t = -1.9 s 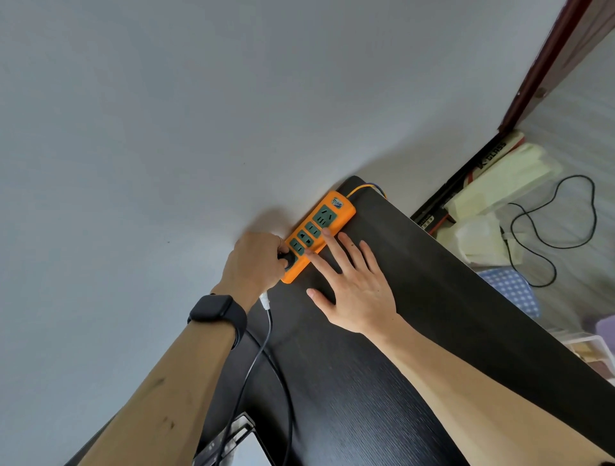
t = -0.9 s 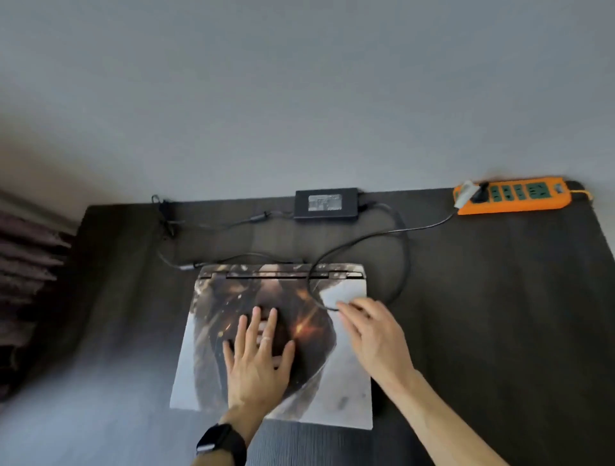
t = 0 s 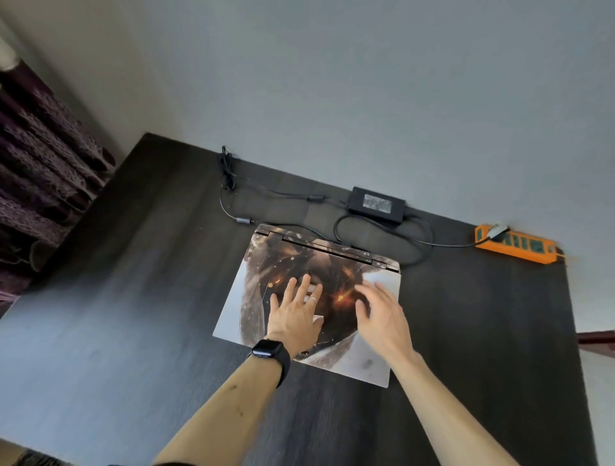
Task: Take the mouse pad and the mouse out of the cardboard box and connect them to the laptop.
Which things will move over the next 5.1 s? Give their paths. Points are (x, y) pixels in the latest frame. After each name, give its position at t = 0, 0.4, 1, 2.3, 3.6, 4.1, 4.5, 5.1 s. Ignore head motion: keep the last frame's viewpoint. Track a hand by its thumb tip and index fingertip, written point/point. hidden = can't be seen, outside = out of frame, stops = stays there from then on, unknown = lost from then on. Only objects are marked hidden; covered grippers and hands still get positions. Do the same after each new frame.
left hand: (320, 314)/(318, 282) (250, 380)/(242, 333) outside outside outside outside unknown
right hand: (359, 304)/(357, 287) (320, 402)/(311, 379) outside outside outside outside outside outside

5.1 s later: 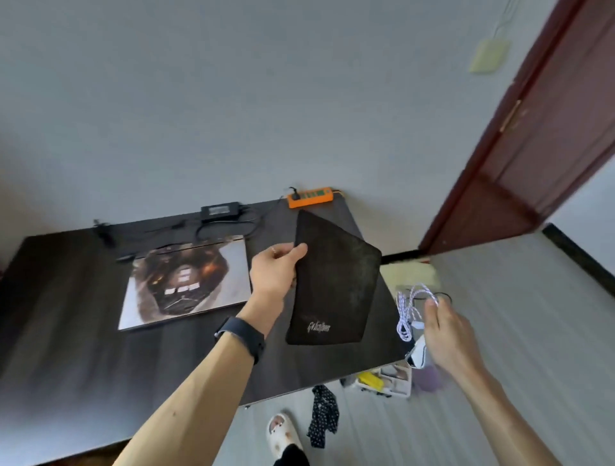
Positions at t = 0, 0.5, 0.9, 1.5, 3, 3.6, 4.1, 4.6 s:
black and green mouse pad: (332, 283) (309, 324) (316, 316) (318, 317) (321, 327) stops
white wired mouse: (419, 353) (363, 312) (342, 302) (333, 322) (325, 329) stops
left hand: (303, 248)/(300, 250) (265, 317)/(262, 317) (318, 312)/(311, 300) (332, 322)/(323, 324) (280, 323)/(272, 323) (349, 261)/(345, 257) (303, 220)/(303, 219) (269, 253)/(274, 246)
right hand: (431, 306)/(434, 318) (374, 283)/(377, 296) (340, 268)/(342, 280) (355, 261)/(354, 268) (354, 289)/(353, 291) (348, 263)/(346, 266) (323, 216)/(323, 222) (283, 248)/(284, 257)

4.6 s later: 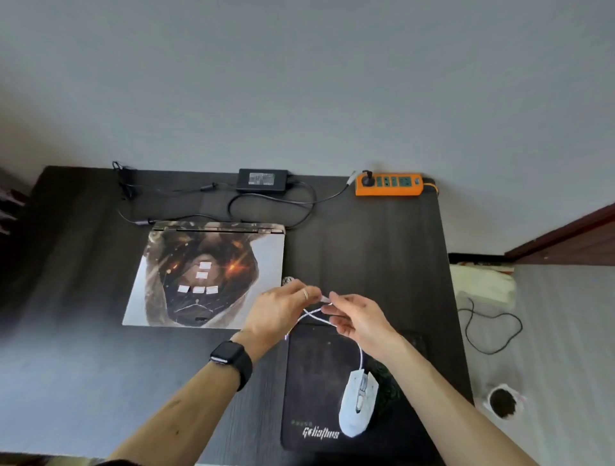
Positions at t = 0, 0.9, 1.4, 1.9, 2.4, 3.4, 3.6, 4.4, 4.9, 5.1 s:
left hand: (308, 302)/(318, 293) (283, 294)/(278, 264) (282, 289)/(277, 262) (280, 288)/(277, 262) (279, 288)/(276, 262) (284, 278)/(275, 260) (283, 281)/(276, 260) (281, 284)/(277, 259) stops
right hand: (331, 295)/(329, 303) (312, 296)/(310, 296) (309, 278)/(308, 279) (304, 278)/(302, 280) (303, 285)/(301, 287) (307, 275)/(307, 274) (305, 279)/(304, 278) (299, 280)/(298, 282) stops

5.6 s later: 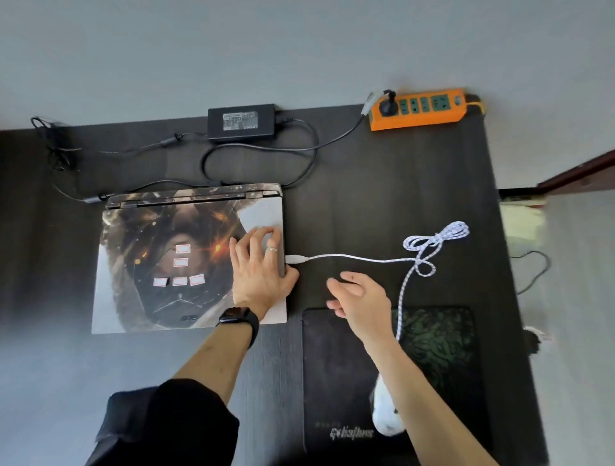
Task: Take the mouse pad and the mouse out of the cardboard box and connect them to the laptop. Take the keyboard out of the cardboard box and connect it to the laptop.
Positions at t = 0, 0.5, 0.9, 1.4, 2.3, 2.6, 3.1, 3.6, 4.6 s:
black and green mouse pad: (394, 382) (396, 394) (399, 393) (400, 397) (364, 420) stops
white wired mouse: (387, 405) (393, 391) (396, 379) (402, 388) (408, 384) stops
left hand: (287, 271)/(275, 235) (333, 420)/(326, 367) (335, 441)/(324, 379) (341, 446)/(327, 390) outside outside outside outside outside
right hand: (332, 281)/(337, 277) (365, 420)/(415, 382) (380, 412)/(418, 399) (394, 436)/(430, 411) outside outside outside outside outside

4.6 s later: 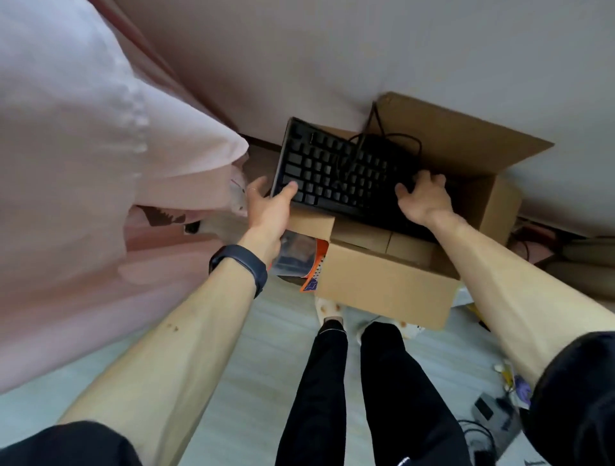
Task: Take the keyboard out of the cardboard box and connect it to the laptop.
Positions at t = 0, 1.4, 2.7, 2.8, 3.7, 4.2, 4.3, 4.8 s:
black wired keyboard: (351, 180) (366, 156) hidden hidden outside outside outside outside
left hand: (296, 182)/(270, 177) (354, 129)/(324, 90) unknown
right hand: (401, 184)/(417, 176) (544, 308)/(522, 318) unknown

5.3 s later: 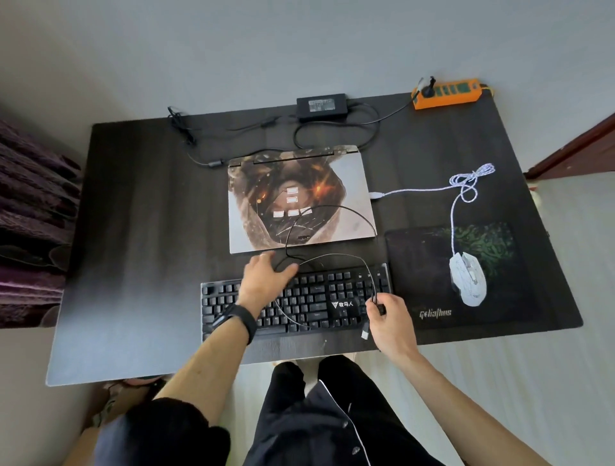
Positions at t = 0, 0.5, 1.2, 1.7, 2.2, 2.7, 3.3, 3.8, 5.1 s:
black wired keyboard: (296, 303) (293, 297) (291, 292) (296, 284) (305, 295) (299, 302) (303, 309) stops
left hand: (295, 265)/(271, 254) (320, 224)/(321, 234) (313, 195)/(307, 201) (240, 297)/(215, 290) (248, 317)/(222, 291) (243, 325)/(217, 299) (257, 286)/(238, 274) (186, 159)/(198, 179) (83, 253)/(73, 262)
right hand: (369, 303)/(367, 308) (375, 300)/(374, 303) (392, 231)/(384, 238) (380, 281)/(377, 287) (389, 307)/(388, 319) (385, 316)/(388, 331) (379, 262)/(375, 266) (204, 198)/(217, 202) (92, 152)/(89, 162)

